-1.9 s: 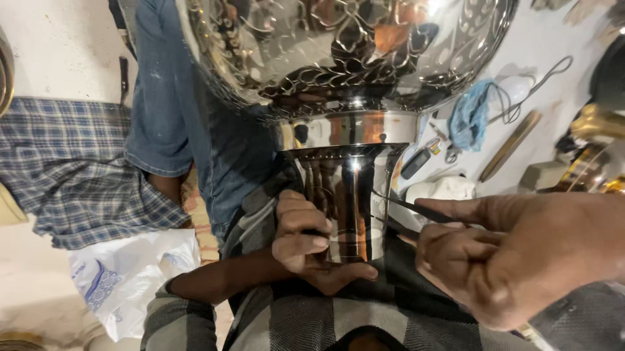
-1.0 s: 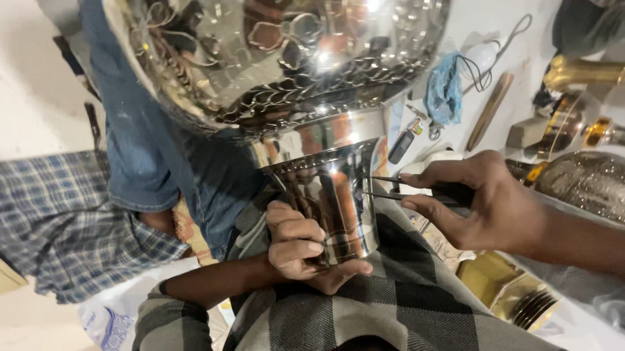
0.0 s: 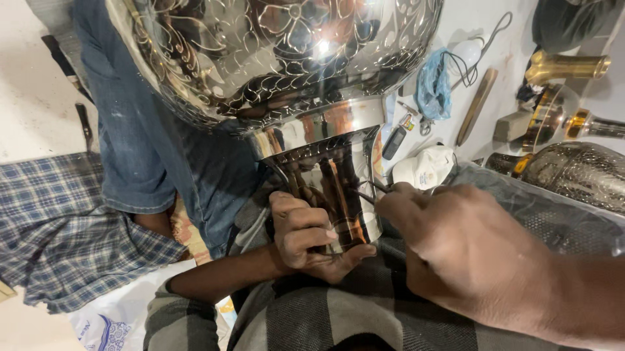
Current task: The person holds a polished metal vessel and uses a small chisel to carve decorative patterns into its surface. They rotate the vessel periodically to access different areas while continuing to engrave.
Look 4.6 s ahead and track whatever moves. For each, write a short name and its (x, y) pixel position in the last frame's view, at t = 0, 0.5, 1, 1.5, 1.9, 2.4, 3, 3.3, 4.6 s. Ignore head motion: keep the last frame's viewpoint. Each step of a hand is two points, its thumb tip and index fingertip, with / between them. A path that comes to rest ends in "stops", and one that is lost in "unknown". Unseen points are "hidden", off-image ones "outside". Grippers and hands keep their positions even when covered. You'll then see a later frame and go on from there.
polished engraved metal vase: (303, 86) (305, 83) (311, 79) (320, 66) (323, 66) (303, 85) (347, 78) (337, 77) (331, 77)
two-pronged metal engraving divider: (381, 192) (387, 191) (390, 178) (416, 156) (424, 158) (387, 170) (436, 175) (444, 184) (444, 181)
left hand: (373, 252)/(327, 233) (371, 248)/(331, 228) (359, 259)/(335, 232) (369, 253)/(359, 242) (377, 263)/(396, 234) (378, 261)/(391, 229) (402, 204)/(371, 160) (390, 186)/(378, 133) (388, 183)/(372, 132)
right hand: (435, 230)/(401, 231) (426, 218)/(419, 191) (423, 161)/(413, 165) (410, 167)/(420, 147) (417, 165)/(443, 134) (367, 177)/(383, 161) (431, 182)/(436, 149) (435, 203)/(434, 168) (437, 203)/(422, 165)

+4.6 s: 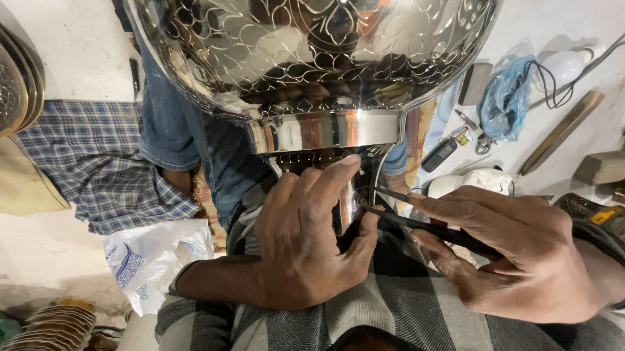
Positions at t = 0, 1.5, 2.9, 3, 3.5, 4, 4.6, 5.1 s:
polished engraved metal vase: (322, 83) (311, 84) (307, 78) (308, 78) (307, 78) (310, 81) (317, 75) (316, 81)
two-pronged metal engraving divider: (439, 226) (378, 216) (377, 219) (394, 240) (370, 225) (384, 215) (383, 216) (391, 198)
left hand: (371, 211)/(343, 157) (313, 261)/(290, 239) (305, 252)/(300, 247) (306, 252)/(301, 248) (308, 253)/(303, 247) (310, 246)/(304, 243) stops
right hand: (426, 247)/(419, 201) (431, 224)/(431, 212) (414, 254)/(382, 235) (422, 266)/(377, 239) (381, 261)/(373, 229) (412, 234)/(422, 207) (411, 246)/(403, 232) (413, 195)/(403, 190)

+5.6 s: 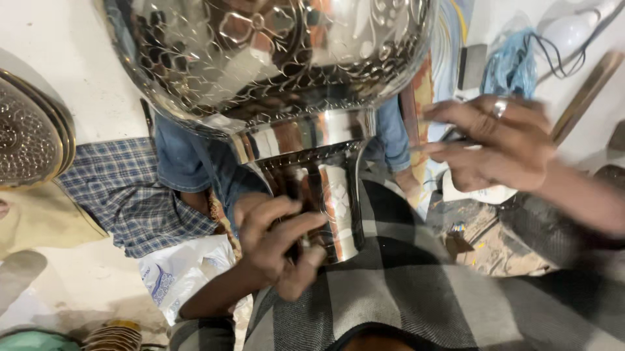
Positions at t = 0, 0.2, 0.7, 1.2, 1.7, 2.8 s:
two-pronged metal engraving divider: (454, 137) (434, 114) (409, 100) (389, 206) (376, 254) (367, 244)
left hand: (317, 249)/(320, 217) (349, 256)/(356, 203) (313, 331)/(336, 302) (268, 202)/(275, 192) (286, 211)/(304, 200) (294, 229)/(328, 203)
right hand: (436, 140)/(437, 136) (449, 92)/(453, 70) (397, 96)/(405, 74) (389, 213)/(385, 199) (366, 258)/(360, 263) (349, 249)/(347, 264)

